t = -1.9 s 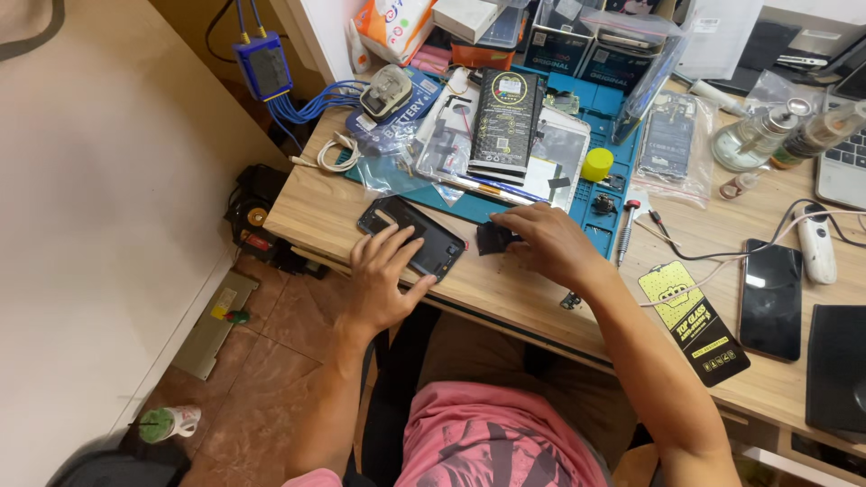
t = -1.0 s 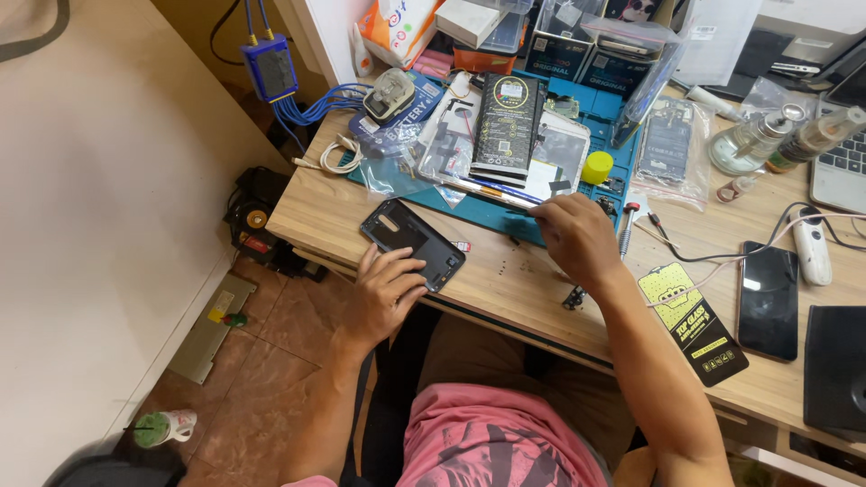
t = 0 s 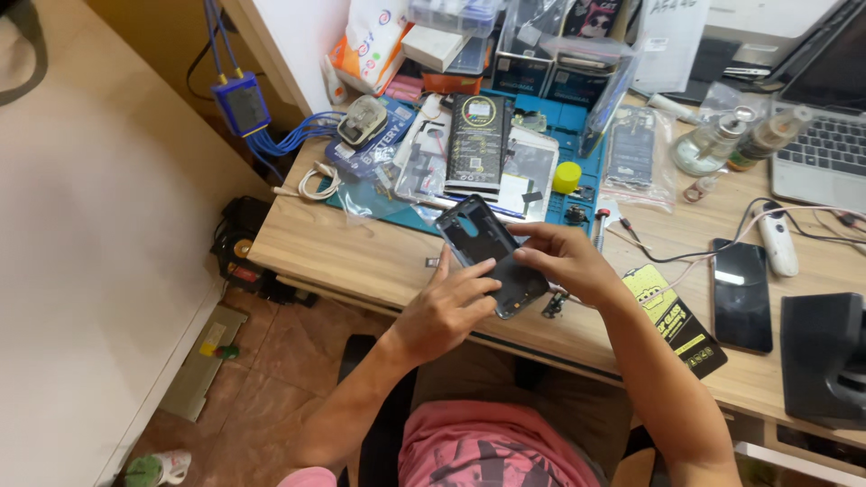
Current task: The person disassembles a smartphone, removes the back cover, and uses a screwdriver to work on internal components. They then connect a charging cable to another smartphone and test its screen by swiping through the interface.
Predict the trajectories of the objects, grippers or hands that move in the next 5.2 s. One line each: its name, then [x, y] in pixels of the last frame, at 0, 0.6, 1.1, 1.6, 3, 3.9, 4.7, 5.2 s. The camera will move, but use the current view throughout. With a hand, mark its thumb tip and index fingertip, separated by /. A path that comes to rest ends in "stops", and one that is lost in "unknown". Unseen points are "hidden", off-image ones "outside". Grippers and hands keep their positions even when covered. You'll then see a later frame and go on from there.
dark phone back cover: [491, 254] [599, 234] [590, 253] [583, 270] [595, 252] [602, 249] [596, 258] [602, 262]
left hand: [498, 317]/[494, 313] [576, 170]/[580, 173] [561, 193]/[573, 204] [560, 242]/[564, 238] [590, 243]/[589, 246] [598, 251]/[593, 256] [587, 243]/[574, 245] [583, 240]/[566, 244]
right hand: [517, 262]/[506, 236] [628, 233]/[620, 212] [612, 245]/[599, 232] [604, 255]/[589, 246] [611, 238]/[613, 235] [624, 250]/[634, 246] [613, 237]/[626, 242] [846, 325]/[857, 314]

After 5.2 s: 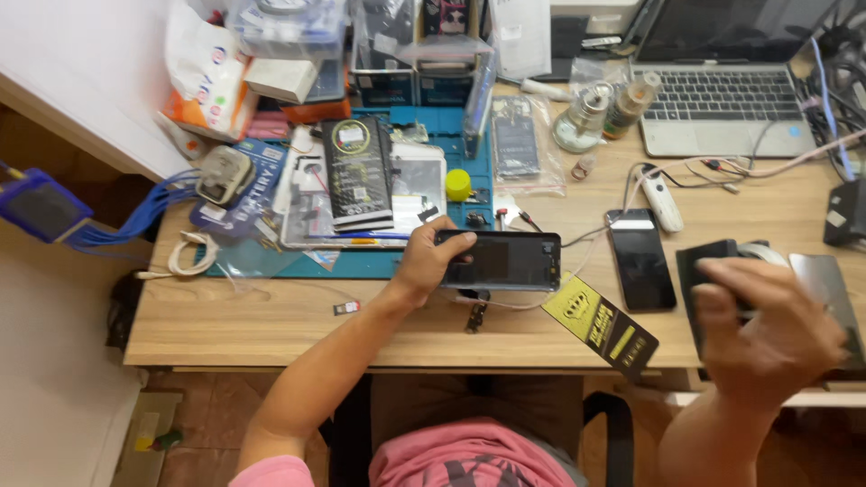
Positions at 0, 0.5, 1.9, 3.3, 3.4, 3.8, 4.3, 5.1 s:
dark phone back cover: [498, 261] [488, 246] [491, 261] [513, 300] [514, 302] [512, 305] [510, 303] [505, 301]
yellow and black screen protector: [601, 325] [596, 286] [586, 301] stops
strip of clear tape: hidden hidden [755, 314] [560, 238] [545, 232] [501, 275] stops
left hand: [475, 243]/[459, 252] [461, 230]/[445, 241] [466, 241]/[456, 252] [504, 286]/[489, 287] stops
right hand: [707, 290]/[715, 274] [541, 358]/[578, 312] [755, 319]/[754, 335] [554, 271]/[545, 239] [559, 250]/[549, 238] [512, 279]/[492, 217] [512, 278]/[491, 220] [504, 281]/[488, 212]

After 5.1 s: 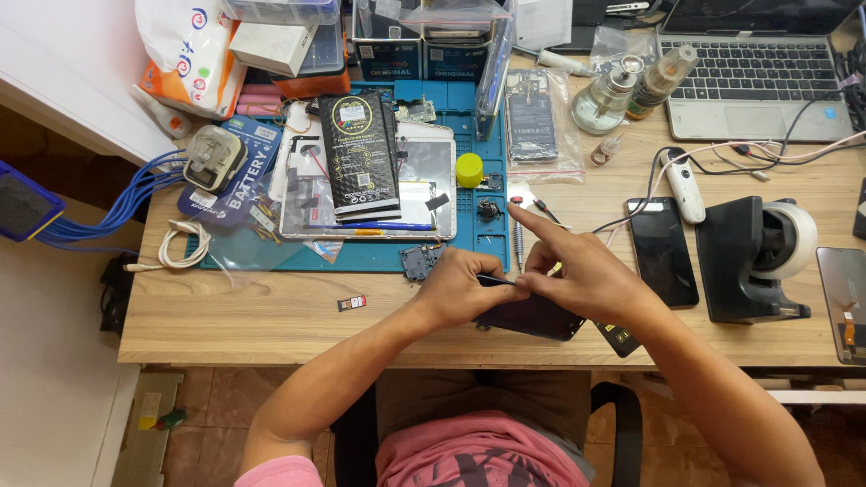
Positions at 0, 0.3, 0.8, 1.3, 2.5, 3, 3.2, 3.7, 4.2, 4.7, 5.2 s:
dark phone back cover: [525, 310] [526, 306] [530, 304] [534, 303] [518, 295] [526, 292] [533, 301] [530, 311] stops
strip of clear tape: [516, 281] [514, 280] [515, 278] [522, 274] [510, 281] [526, 278] [526, 285] [526, 304] stops
left hand: [527, 297]/[506, 299] [528, 293]/[503, 298] [526, 294]/[507, 298] [524, 295]/[506, 292] [523, 292]/[496, 299] [515, 290]/[512, 292] [521, 298]/[523, 305] [524, 316]/[518, 317] stops
right hand: [525, 288]/[510, 214] [520, 289]/[508, 215] [522, 289]/[523, 198] [554, 296]/[554, 267] [527, 301]/[521, 281] [547, 297]/[542, 279] [543, 319]/[551, 266] [542, 301]/[518, 267] [547, 303]/[526, 258] [544, 307]/[523, 252] [540, 307]/[522, 247]

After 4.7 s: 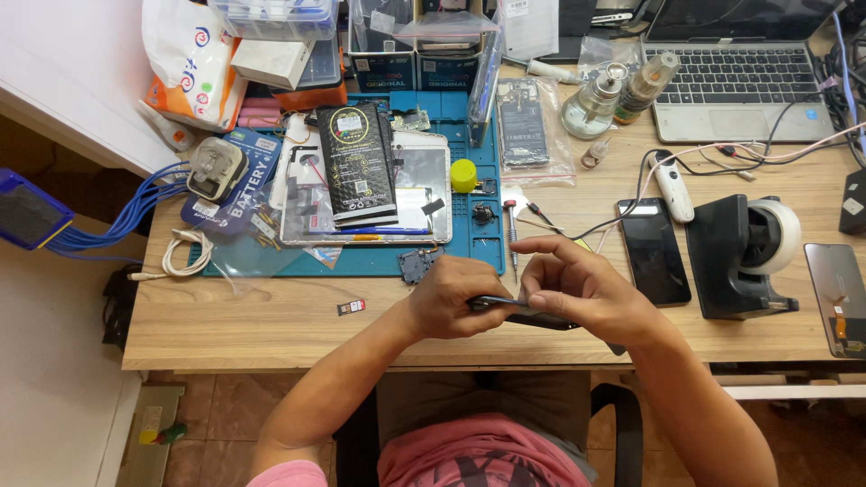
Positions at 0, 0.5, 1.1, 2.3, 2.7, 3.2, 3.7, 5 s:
right hand: [535, 307]/[513, 254] [531, 306]/[513, 249] [535, 309]/[517, 243] [536, 309]/[526, 240] [535, 306]/[518, 236] [533, 303]/[520, 234] [530, 309]/[525, 228] [518, 335]/[521, 300]

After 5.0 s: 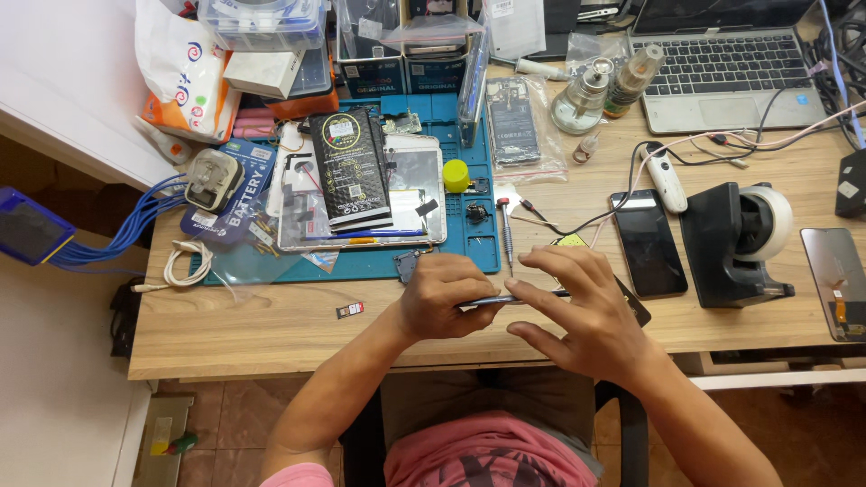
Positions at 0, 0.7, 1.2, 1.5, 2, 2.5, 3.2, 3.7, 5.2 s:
dark phone back cover: [513, 299] [514, 294] [518, 234] [505, 247] [347, 322] [331, 345] [332, 341] [333, 342] [289, 356]
small metal bracket with black flap: hidden [478, 315] [478, 315] [478, 315] [478, 315] [478, 315] [478, 315] [478, 312] [304, 353]
left hand: [504, 301]/[495, 309] [495, 283]/[499, 279] [412, 220]/[452, 203] [459, 261]/[487, 211] [283, 336]/[358, 280] [271, 361]/[345, 303] [278, 350]/[342, 300] [278, 352]/[343, 300] [239, 364]/[298, 317]
right hand: [511, 331]/[511, 296] [534, 294]/[533, 256] [523, 290]/[560, 216] [508, 309]/[558, 230] [511, 319]/[505, 295] [547, 250]/[547, 224] [495, 327]/[497, 302] [474, 337]/[483, 289] [434, 289]/[417, 268]

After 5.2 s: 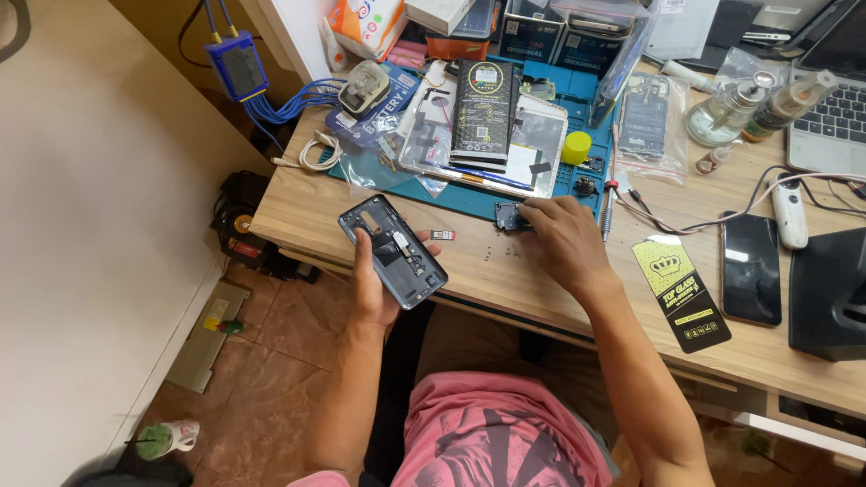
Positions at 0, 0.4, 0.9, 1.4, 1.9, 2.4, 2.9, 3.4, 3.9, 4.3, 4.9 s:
dark phone back cover: [392, 250] [427, 248] [402, 245] [375, 238] [375, 239] [410, 243] [457, 266] [428, 239] [427, 240] [394, 236] [401, 236]
black plastic motherboard cover: [511, 216] [515, 214] [420, 254] [392, 248] [389, 250] [419, 252] [453, 279] [433, 248] [431, 250] [396, 247] [402, 247]
small metal bracket with black flap: [407, 250] [445, 248] [421, 239] [394, 231] [392, 233] [429, 238] [472, 263] [445, 231] [447, 233] [413, 228] [418, 230]
SIM tray with red card: [441, 235] [442, 235] [444, 234] [446, 234] [443, 236] [441, 219] [441, 236] [464, 262] [459, 271] [429, 262] [436, 264]
left hand: [358, 237]/[406, 224] [403, 242]/[443, 229] [395, 246]/[406, 226] [360, 238]/[377, 215] [358, 238]/[378, 216] [371, 241]/[422, 222] [403, 250]/[471, 245] [382, 242]/[440, 215] [381, 241]/[440, 214] [343, 244]/[398, 214] [350, 240]/[401, 212]
right hand: [529, 241]/[522, 217] [532, 214]/[526, 213] [524, 216]/[517, 209] [457, 247]/[457, 240] [455, 245]/[453, 243] [453, 232]/[458, 231] [453, 243]/[453, 240] [473, 270]/[475, 265] [468, 264]/[461, 264] [516, 237]/[505, 233] [510, 240]/[506, 239]

